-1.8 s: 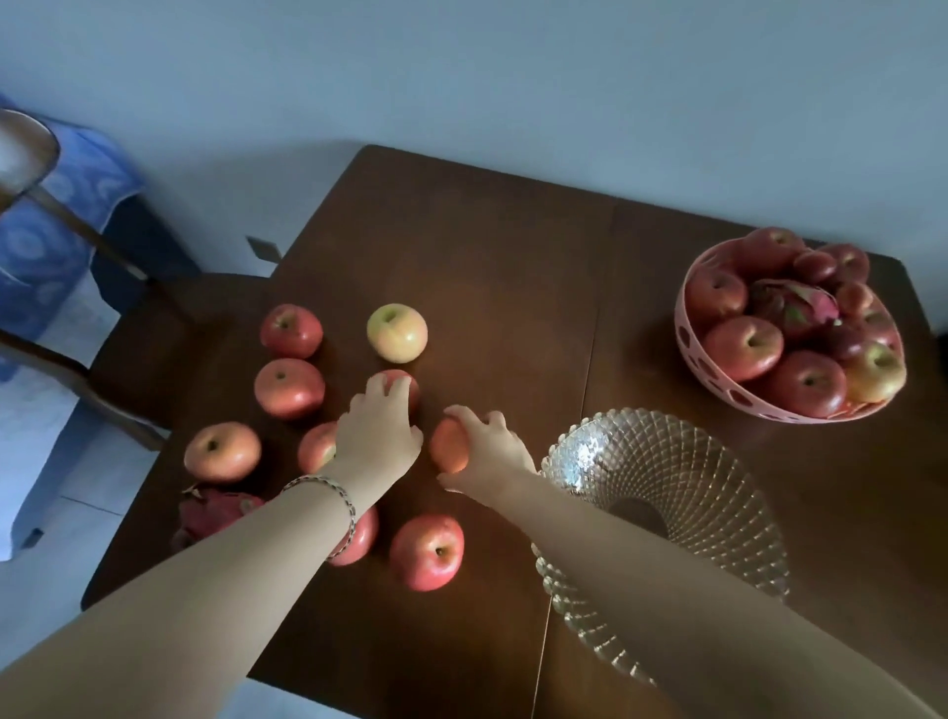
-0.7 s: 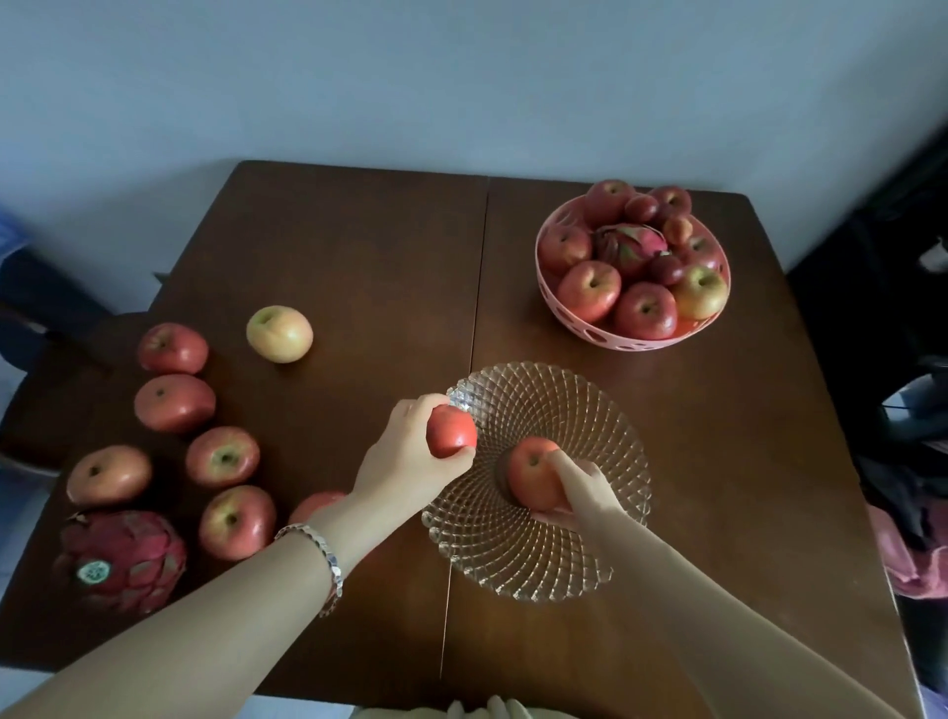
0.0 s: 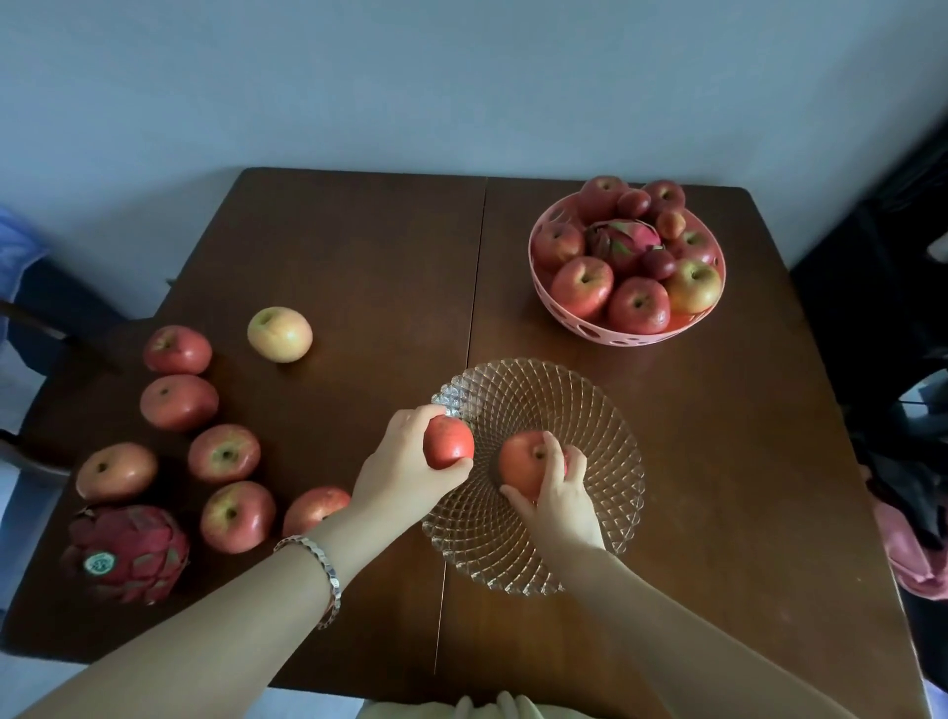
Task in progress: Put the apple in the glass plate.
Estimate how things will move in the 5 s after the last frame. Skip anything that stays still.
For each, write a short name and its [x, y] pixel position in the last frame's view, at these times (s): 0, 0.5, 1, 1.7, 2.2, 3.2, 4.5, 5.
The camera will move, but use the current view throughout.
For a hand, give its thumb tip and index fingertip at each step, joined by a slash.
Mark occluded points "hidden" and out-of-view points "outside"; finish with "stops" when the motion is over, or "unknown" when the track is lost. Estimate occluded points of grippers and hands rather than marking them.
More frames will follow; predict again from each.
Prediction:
red apple: [446, 442] [518, 428] [550, 402] [532, 395] [536, 395] [521, 396] stops
red apple: [315, 513] [315, 513] [315, 513] [315, 513] [315, 513] [460, 385] [580, 423] [603, 403]
left hand: [474, 460]/[447, 403] [542, 460]/[531, 361] [556, 468]/[512, 431] [525, 454]/[512, 422] [481, 435]/[451, 382] [467, 347]/[455, 341] [522, 455]/[504, 426] [518, 457]/[511, 420]
right hand: [504, 484]/[545, 429] [517, 414]/[524, 379] [533, 398]/[556, 381] [535, 389]/[549, 367] [530, 395]/[554, 373] [517, 400]/[525, 357] [566, 429]/[582, 380] [620, 401]/[592, 402]

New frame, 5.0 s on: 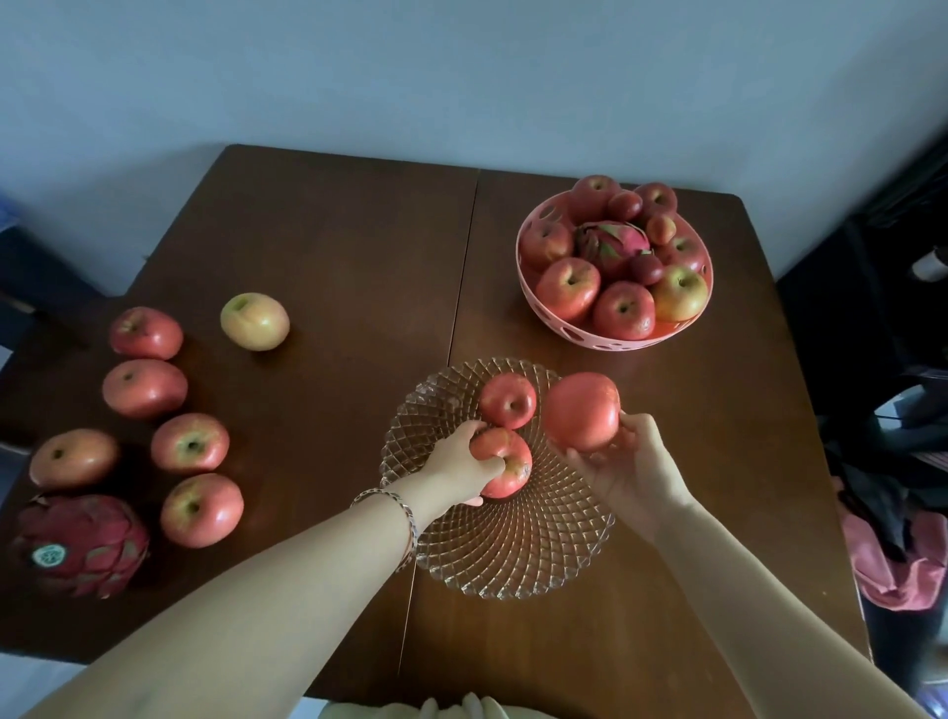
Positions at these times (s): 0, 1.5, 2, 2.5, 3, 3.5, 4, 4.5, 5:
red apple: [581, 411] [555, 420] stops
red-yellow apple: [201, 508] [201, 508] [294, 481] [383, 455] [572, 470] [563, 488] [561, 488] [581, 482] [581, 482]
red apple with green top: [190, 443] [190, 443] [190, 443] [190, 443] [190, 443] [190, 443] [190, 443] [180, 445] [170, 446]
right hand: [599, 409]/[571, 408] [563, 409]/[581, 394] [481, 437]/[484, 400] [439, 487]/[441, 428] [541, 462]/[589, 451] [552, 475]/[590, 473] [548, 470]/[597, 460] [260, 458]/[271, 424] [152, 480]/[193, 416]

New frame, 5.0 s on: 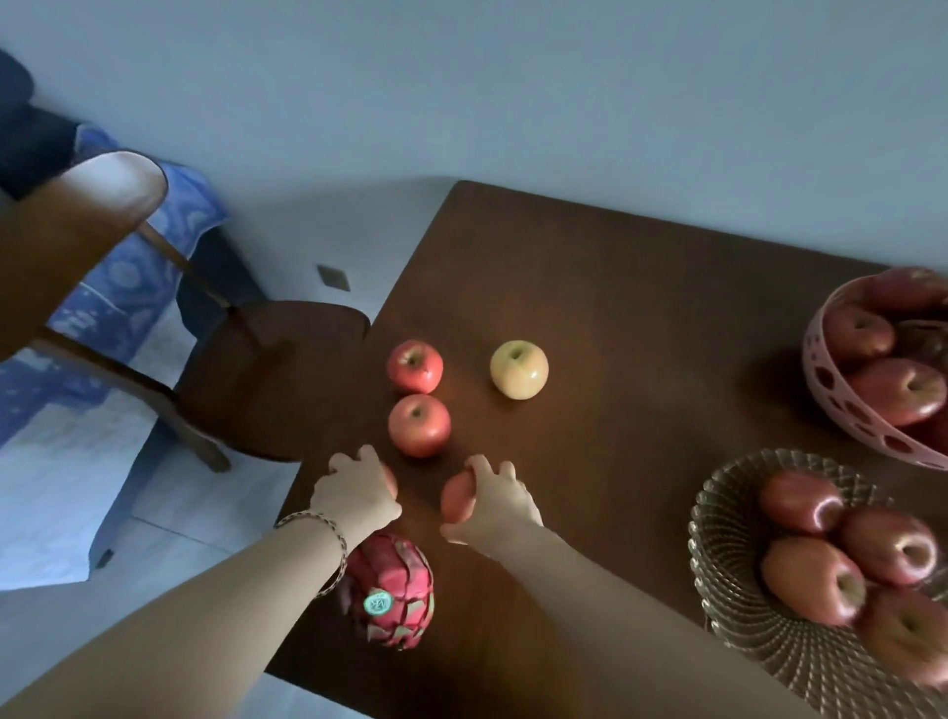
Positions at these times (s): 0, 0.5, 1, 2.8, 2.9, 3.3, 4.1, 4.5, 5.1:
orange-red apple: [813, 580] [813, 580] [813, 580] [839, 591] [841, 591] [843, 595] [864, 605] [879, 611] [892, 618]
red apple with green top: [464, 497] [686, 538] [889, 707] [922, 715] stops
orange and red apple: [373, 483] [595, 479] [837, 586] [798, 639] [802, 638] [818, 661] [808, 659] [793, 664] [807, 654]
left hand: [396, 510]/[363, 462] [625, 469]/[589, 447] [867, 554]/[806, 539] [833, 696]/[776, 558] [861, 688]/[759, 561] [853, 718]/[807, 612] [811, 706]/[845, 615] [856, 646]/[744, 587] [867, 700]/[781, 593]
right hand: [443, 529]/[466, 463] [643, 560]/[681, 491] [843, 714]/[856, 638] [846, 639]/[831, 558] [856, 632]/[833, 551] [841, 622]/[804, 545] [841, 621]/[804, 546] stops

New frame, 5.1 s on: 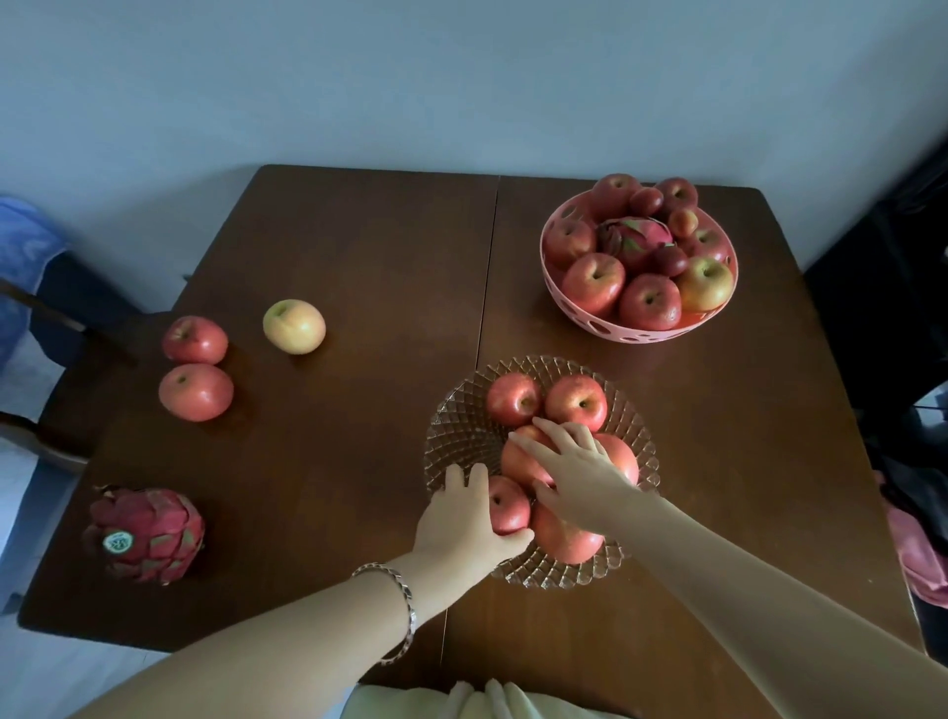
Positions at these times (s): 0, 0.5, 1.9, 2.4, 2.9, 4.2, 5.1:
yellow apple: [293, 326] [293, 326] [437, 398] [498, 413] [456, 447] hidden [469, 453]
pinkish-red apple: [195, 391] [195, 391] [353, 388] [395, 418] [381, 415] [490, 415] [544, 384]
left hand: [533, 529]/[488, 464] [425, 406]/[421, 406] [402, 404]/[360, 364] [438, 430]/[385, 386] [420, 428]/[367, 389] [516, 467]/[492, 350] [462, 424]/[466, 386]
right hand: [533, 478]/[508, 429] [458, 410]/[442, 402] [428, 359]/[430, 390] [476, 413]/[497, 385] [437, 443]/[466, 419] [459, 430]/[476, 375] [524, 414]/[564, 344]

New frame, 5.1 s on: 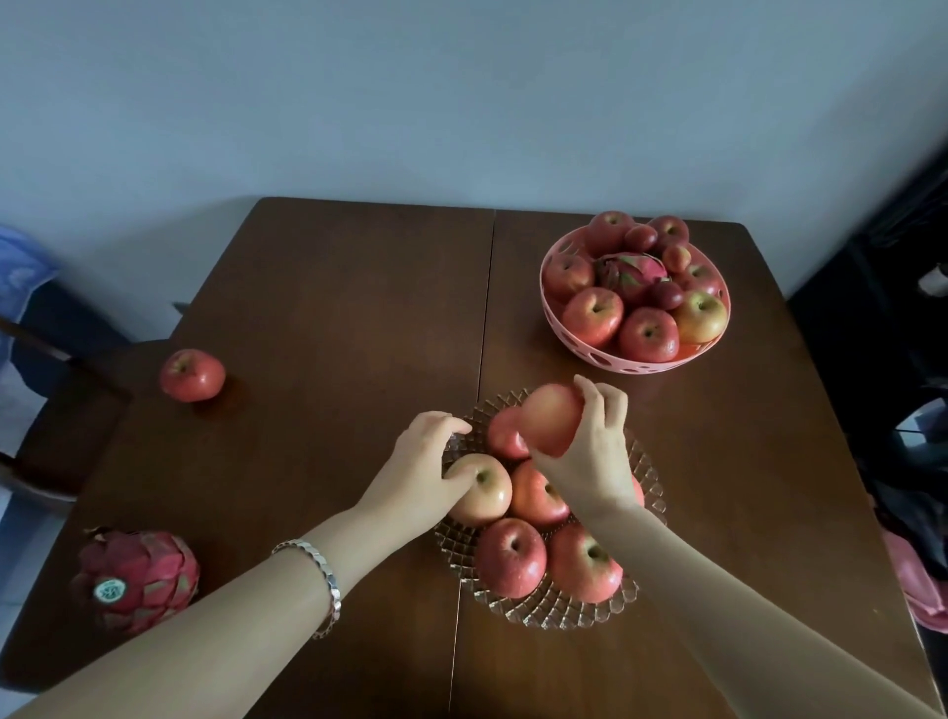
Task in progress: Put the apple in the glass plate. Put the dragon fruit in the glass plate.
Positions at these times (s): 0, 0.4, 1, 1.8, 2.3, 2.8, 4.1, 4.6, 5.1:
pinkish-red apple: [552, 420] [536, 443] stops
deep red apple: [191, 375] [191, 375] [191, 375] [249, 370] [289, 366] [545, 449] [530, 516] hidden hidden
dragon fruit with sticker: [136, 580] [136, 580] [136, 580] [136, 580] [136, 580] [136, 580] [136, 580] [136, 580] [178, 532]
left hand: [472, 460]/[474, 421] [469, 459]/[475, 426] [455, 462]/[459, 433] [250, 365]/[213, 315] [318, 362]/[295, 342] [558, 499]/[546, 386] [506, 482]/[496, 465] [202, 549]/[179, 505] [250, 548]/[245, 507]
right hand: [531, 448]/[569, 378] [513, 478]/[527, 425] [506, 470]/[544, 428] [383, 361]/[391, 347] [401, 399]/[399, 368] [514, 513]/[544, 413] [497, 532]/[542, 443] [378, 491]/[372, 480] [391, 500]/[381, 498]

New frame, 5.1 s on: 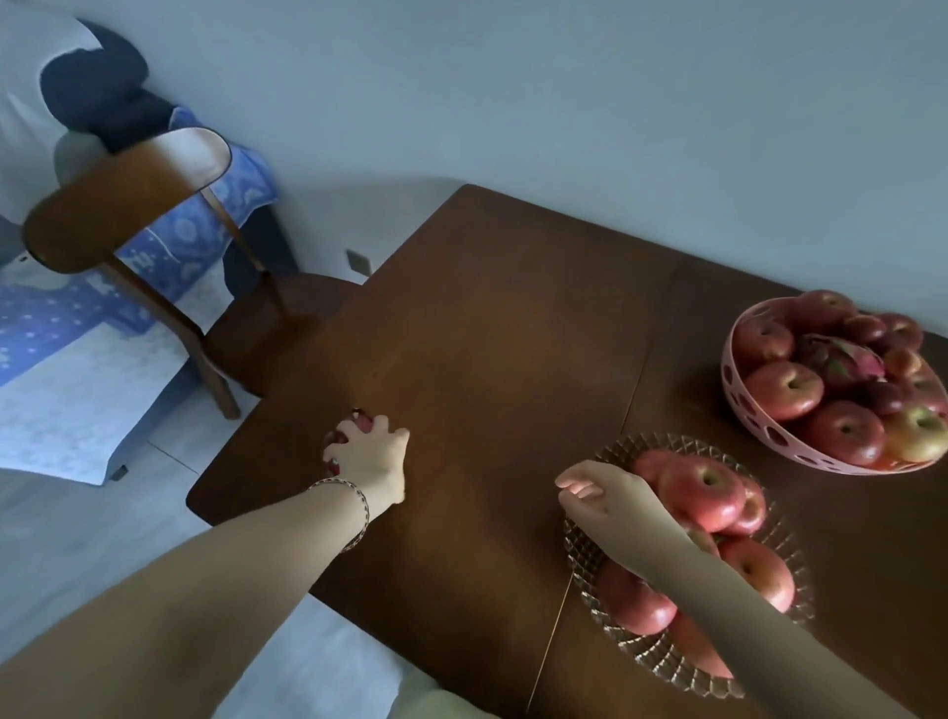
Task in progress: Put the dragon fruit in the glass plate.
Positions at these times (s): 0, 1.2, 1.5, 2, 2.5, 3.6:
glass plate: [687, 563] [687, 563] [687, 563] [678, 561] [610, 434] [624, 320]
dragon fruit with sticker: [355, 445] [784, 573] [780, 576] [754, 568] stops
left hand: [401, 482]/[403, 445] [717, 530]/[744, 484] [714, 528]/[736, 468] [703, 494]/[606, 457] [604, 349]/[545, 333] [599, 242]/[574, 262]
right hand: [559, 492]/[549, 487] [766, 551]/[783, 555] [832, 542]/[797, 537] [824, 543]/[773, 559] [709, 389]/[692, 431] [718, 318]/[692, 349]

